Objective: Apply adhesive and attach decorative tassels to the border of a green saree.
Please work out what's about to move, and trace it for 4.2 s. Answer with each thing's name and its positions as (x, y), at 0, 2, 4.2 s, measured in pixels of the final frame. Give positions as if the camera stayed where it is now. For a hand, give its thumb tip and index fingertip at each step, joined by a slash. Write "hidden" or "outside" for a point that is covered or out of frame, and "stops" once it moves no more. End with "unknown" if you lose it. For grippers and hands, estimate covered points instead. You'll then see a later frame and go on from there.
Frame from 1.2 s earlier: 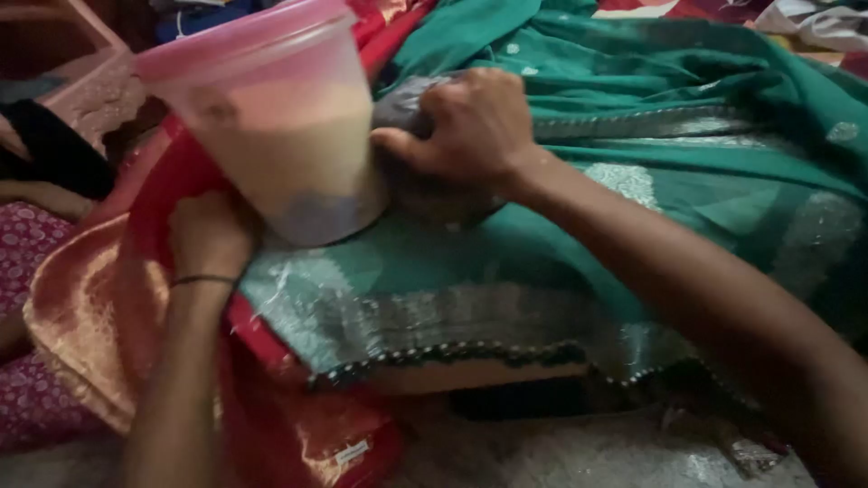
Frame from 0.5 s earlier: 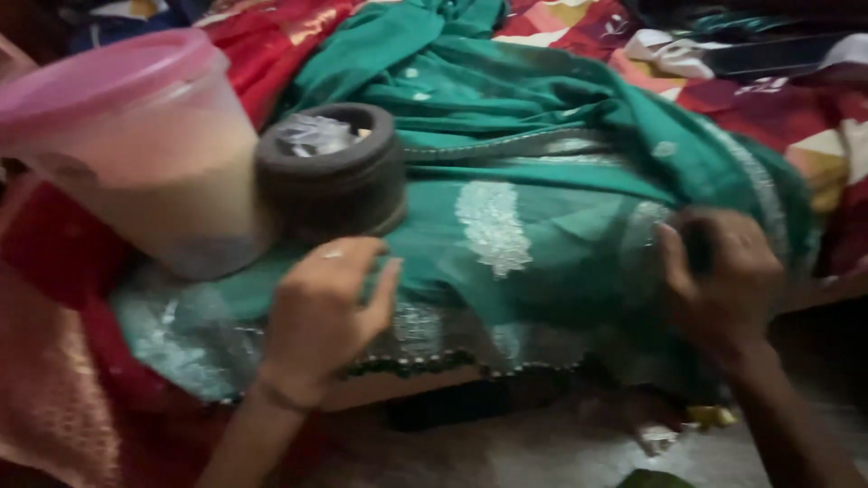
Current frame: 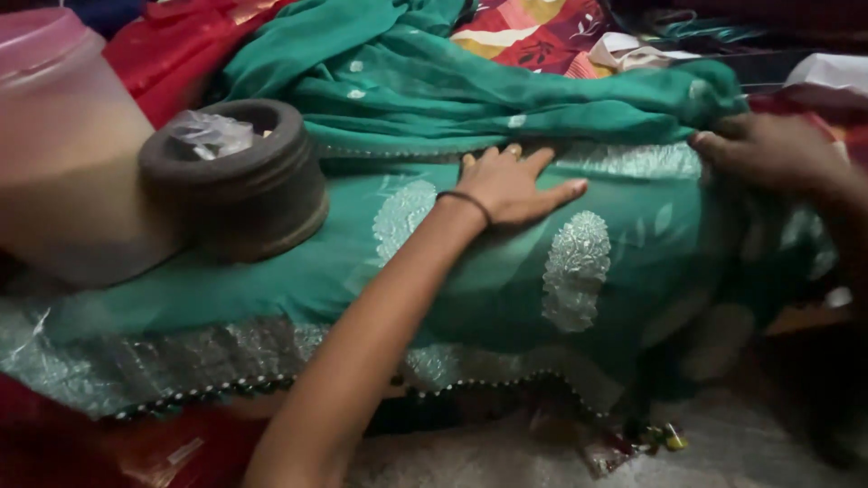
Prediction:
green saree with silver border and tassels: (475, 258) (484, 213) (513, 223)
left hand: (582, 186)/(552, 146) (657, 126)/(613, 91) (663, 121)/(616, 76)
right hand: (691, 139)/(714, 155) (749, 238)/(755, 239) unknown

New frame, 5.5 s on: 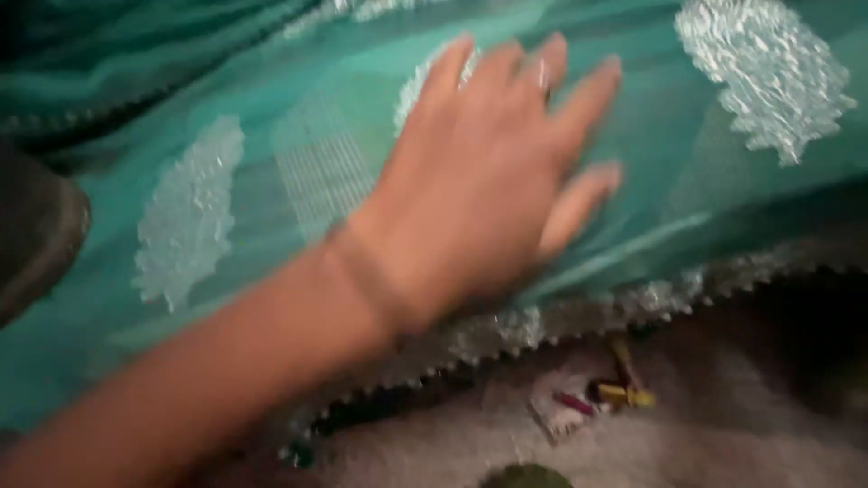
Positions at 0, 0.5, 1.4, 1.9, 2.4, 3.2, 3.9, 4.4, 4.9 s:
green saree with silver border and tassels: (407, 176) (394, 167) (372, 151) (372, 151) (372, 151) (372, 151) (372, 151) (346, 171) (313, 171)
purple and yellow glue bottle: (629, 375) (629, 375) (629, 375) (491, 481) outside outside outside outside outside
small yellow-green glue cap: (618, 346) (618, 346) (618, 346) (448, 461) outside outside outside outside outside
left hand: (583, 171)/(570, 78) outside/(404, 479) outside/(397, 477) (465, 471)/(466, 435) outside outside (268, 450)/(258, 441) outside outside

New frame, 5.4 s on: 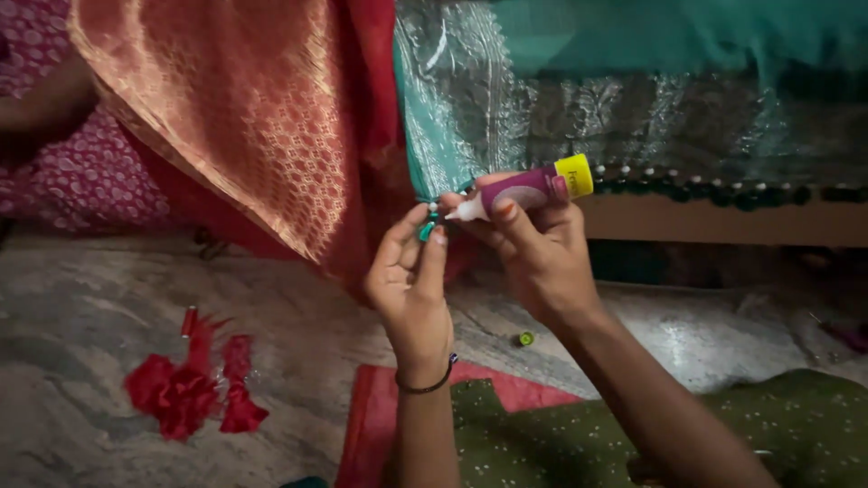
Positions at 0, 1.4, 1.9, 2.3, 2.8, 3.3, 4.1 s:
green saree with silver border and tassels: (631, 81) (616, 91) (596, 86) (599, 82) (602, 77) (600, 82) (635, 80)
purple and yellow glue bottle: (525, 191) (560, 228) (563, 351) (585, 326) (540, 202) (521, 199) (566, 208)
left hand: (438, 235)/(427, 207) (419, 221)/(412, 200) (417, 212)/(397, 180) (418, 209)/(411, 184) (429, 229)/(425, 200) (432, 232)/(424, 201) (452, 240)/(437, 214)
right hand: (508, 201)/(484, 187) (513, 251)/(518, 210) (556, 338)/(552, 321) (561, 322)/(563, 310) (508, 218)/(502, 186) (491, 216)/(482, 193) (560, 212)/(543, 197)

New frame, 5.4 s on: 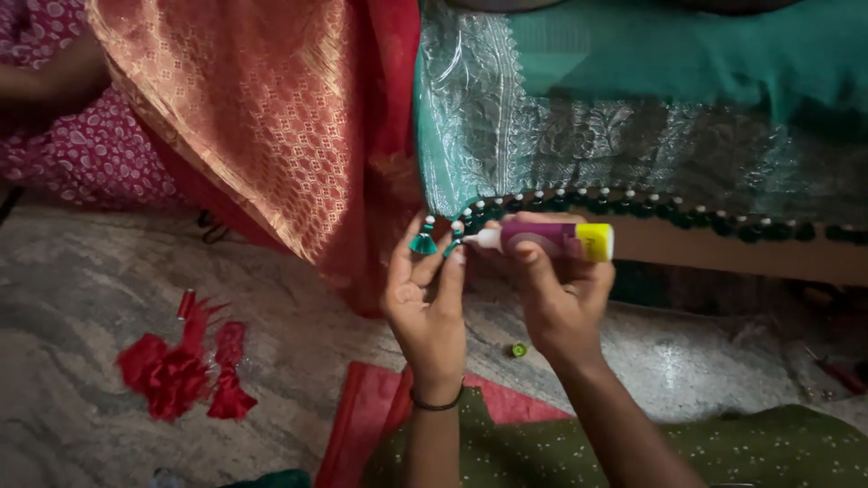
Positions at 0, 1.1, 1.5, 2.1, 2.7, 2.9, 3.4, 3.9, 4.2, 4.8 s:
green saree with silver border and tassels: (644, 95) (628, 101) (615, 101) (625, 105) (629, 104) (639, 105) (643, 120) (646, 109) (645, 100) (651, 104)
purple and yellow glue bottle: (542, 240) (538, 233) (537, 236) (564, 233) (547, 239) (601, 240) (599, 236) (571, 247) (567, 250) (594, 236)
left hand: (456, 252)/(423, 214) (462, 251)/(460, 232) (461, 253)/(458, 233) (465, 252)/(462, 233) (467, 250)/(463, 230) (466, 238)/(461, 221) (495, 234)/(489, 233) (498, 249)/(495, 246) (499, 246)/(494, 235) (506, 241)/(472, 231)
right hand: (527, 246)/(524, 220) (514, 243)/(516, 221) (512, 243)/(516, 219) (536, 235)/(539, 212) (516, 239)/(528, 217) (563, 236)/(576, 216) (577, 239)/(575, 220) (540, 249)/(546, 233) (534, 247)/(549, 227) (563, 236)/(570, 217)

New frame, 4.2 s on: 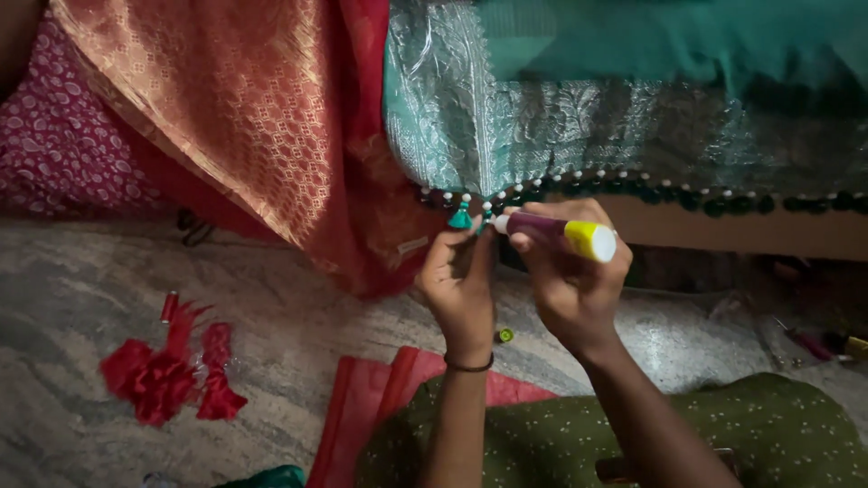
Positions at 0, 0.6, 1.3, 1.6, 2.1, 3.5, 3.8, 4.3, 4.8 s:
green saree with silver border and tassels: (624, 81) (630, 85) (623, 90) (631, 89) (630, 94) (621, 93) (619, 93) (620, 94) (643, 99)
purple and yellow glue bottle: (553, 233) (579, 218) (591, 221) (637, 215) (617, 214) (586, 221) (574, 221) (577, 221) (681, 227)
left hand: (487, 233)/(482, 223) (494, 227)/(460, 220) (492, 225)/(461, 223) (524, 215)/(502, 189) (509, 223)/(509, 194) (503, 228)/(502, 205) (502, 229)/(500, 207) (501, 230)/(500, 208) (512, 219)/(502, 204)
right hand: (521, 232)/(535, 210) (549, 219)/(556, 200) (555, 220)/(568, 200) (600, 211)/(615, 187) (590, 215)/(590, 195) (557, 221)/(557, 207) (542, 223)/(550, 204) (547, 222)/(558, 203) (652, 222)/(655, 208)

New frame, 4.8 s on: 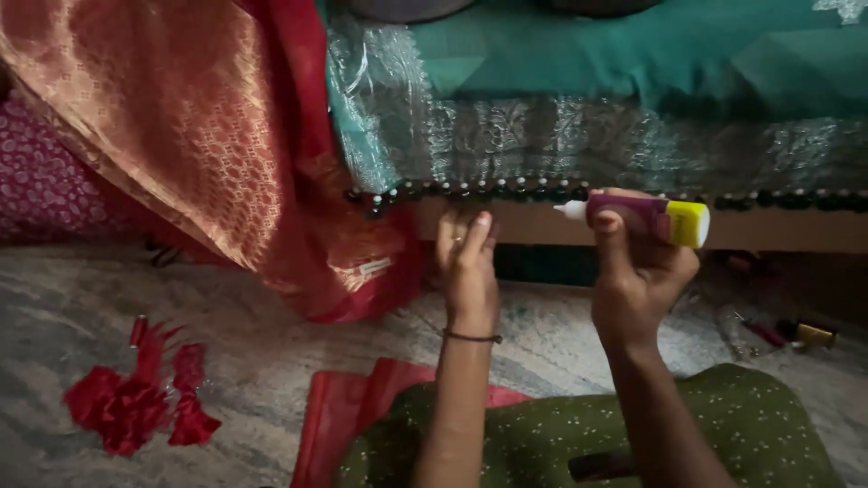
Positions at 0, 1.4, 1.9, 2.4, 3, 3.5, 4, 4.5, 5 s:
green saree with silver border and tassels: (597, 95) (590, 99) (603, 104) (604, 98) (608, 97) (615, 107) (623, 101) (618, 105) (617, 111)
purple and yellow glue bottle: (635, 217) (595, 220) (648, 225) (624, 226) (623, 228) (653, 224) (631, 230) (679, 232) (677, 232)
left hand: (481, 219)/(471, 204) (513, 233)/(513, 216) (520, 222)/(511, 209) (535, 227)/(532, 210) (544, 230)/(541, 214) (549, 223)/(525, 195) (550, 231)/(518, 231) (548, 222)/(519, 217) (563, 220)/(559, 213)
right hand: (607, 214)/(610, 200) (567, 221)/(573, 202) (619, 219)/(618, 208) (596, 225)/(603, 207) (590, 226)/(603, 207) (622, 221)/(622, 206) (600, 229)/(608, 212) (647, 229)/(656, 210) (651, 230)/(653, 213)

